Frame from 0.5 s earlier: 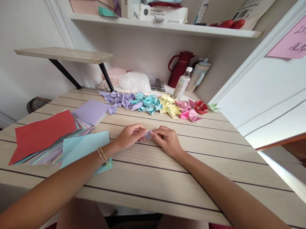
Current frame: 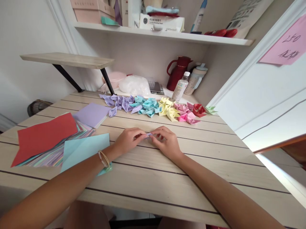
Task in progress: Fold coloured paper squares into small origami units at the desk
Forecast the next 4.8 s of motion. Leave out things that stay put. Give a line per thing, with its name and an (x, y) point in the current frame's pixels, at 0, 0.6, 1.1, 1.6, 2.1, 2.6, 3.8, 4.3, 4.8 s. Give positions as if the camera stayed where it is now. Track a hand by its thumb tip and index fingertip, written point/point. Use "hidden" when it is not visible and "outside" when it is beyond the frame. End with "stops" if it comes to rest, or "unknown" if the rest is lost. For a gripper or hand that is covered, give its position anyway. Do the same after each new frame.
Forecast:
small folded purple origami unit: (148, 135) (146, 140) (145, 142) (147, 144) (147, 144) (146, 142) (147, 141) stops
left hand: (146, 137)/(146, 138) (148, 138)/(145, 141) (147, 138)/(145, 141) (147, 138)/(145, 140) (149, 141)/(146, 140) (148, 138)/(145, 139) (148, 141)/(146, 136) (149, 147)/(148, 138) (149, 147)/(146, 141)
right hand: (152, 138)/(150, 135) (150, 139)/(148, 139) (149, 141)/(148, 142) (150, 143)/(151, 144) (149, 144)/(148, 138) (150, 141)/(148, 138) (149, 142)/(151, 142) (150, 141)/(151, 140) (148, 143)/(150, 143)

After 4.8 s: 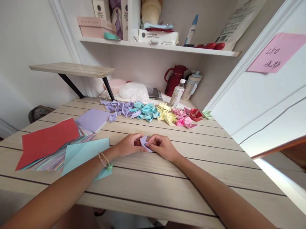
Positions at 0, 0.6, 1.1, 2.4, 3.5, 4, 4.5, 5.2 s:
small folded purple origami unit: (145, 143) (143, 145) (180, 115) (162, 114) (162, 114) (168, 116) hidden hidden
purple paper square: (92, 120) (92, 120) (92, 120) (89, 121) (112, 117) (145, 140) (146, 143) (150, 143)
left hand: (148, 150)/(145, 145) (147, 149)/(150, 135) (147, 148)/(147, 129) (140, 139)/(144, 138) unknown
right hand: (147, 147)/(149, 146) (147, 147)/(148, 147) (180, 122)/(181, 122) (98, 135)/(93, 131) (131, 118)/(132, 116) (163, 119)/(167, 117) (162, 117)/(167, 117) (139, 124)/(139, 117)

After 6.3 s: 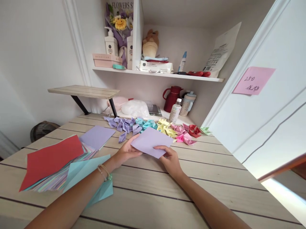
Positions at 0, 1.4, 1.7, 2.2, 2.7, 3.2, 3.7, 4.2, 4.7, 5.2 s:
purple paper square: (152, 142) (144, 159) (146, 158) (147, 159) (148, 157) (146, 155) (147, 156) (146, 155) (145, 154) (146, 157)
left hand: (142, 154)/(141, 135) (146, 156)/(146, 156) (147, 156)/(148, 150) (148, 158)/(150, 156) unknown
right hand: (157, 155)/(154, 150) (154, 151)/(159, 138) (148, 161)/(153, 140) (147, 162)/(151, 141) (146, 160)/(152, 140) (150, 155)/(153, 140) (150, 156)/(153, 141) (150, 155)/(153, 139) (152, 151)/(157, 140) (155, 146)/(156, 155)

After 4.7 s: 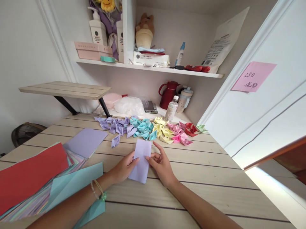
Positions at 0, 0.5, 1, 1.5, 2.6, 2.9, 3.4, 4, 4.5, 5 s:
purple paper square: (141, 161) (142, 164) (142, 166) (143, 166) (143, 166) (143, 160) (143, 160) (143, 163) (142, 165) (142, 171)
left hand: (141, 160)/(143, 158) (140, 161)/(142, 163) (140, 163)/(140, 166) (141, 162)/(142, 163) (144, 164)/(147, 160) (143, 161)/(144, 157) (143, 162)/(144, 158) (143, 162)/(142, 161) stops
right hand: (148, 158)/(152, 143) (150, 152)/(152, 161) (155, 149)/(152, 156) (156, 148)/(154, 158) (153, 150)/(152, 162) (150, 153)/(150, 161) (149, 153)/(148, 160) (147, 154)/(147, 162) (146, 156)/(147, 163) (145, 158)/(149, 167)

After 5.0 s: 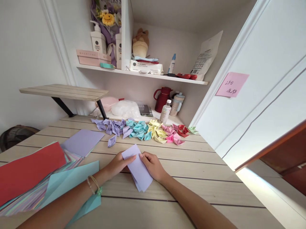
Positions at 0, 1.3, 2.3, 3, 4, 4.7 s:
purple paper square: (137, 167) (140, 171) (137, 171) (136, 156) (143, 140) (145, 141)
left hand: (137, 157)/(136, 159) (132, 151)/(135, 155) (133, 155)/(131, 161) (129, 149)/(128, 150) (139, 145)/(137, 148) (141, 144)/(141, 142)
right hand: (140, 155)/(144, 164) (141, 161)/(144, 169) (143, 159)/(145, 164) (149, 150)/(148, 150) (154, 148)/(153, 145) (145, 157)/(142, 148)

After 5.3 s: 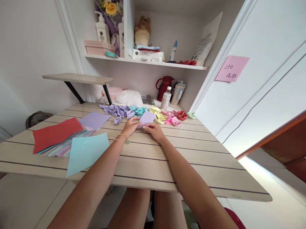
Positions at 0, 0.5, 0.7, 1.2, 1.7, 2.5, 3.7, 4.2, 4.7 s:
left hand: (143, 123)/(140, 119) (146, 126)/(143, 120) (146, 125)/(144, 120) (148, 128)/(146, 124) (147, 125)/(147, 125) (148, 131)/(147, 127) (147, 131)/(146, 128) (146, 130)/(145, 127) (142, 121)/(140, 118)
right hand: (144, 128)/(143, 127) (147, 123)/(152, 118) (149, 123)/(157, 115) (150, 121)/(151, 118) (150, 122)/(152, 125) (149, 123)/(152, 125) (150, 122)/(153, 127) (156, 120)/(155, 123) (147, 127)/(148, 128)

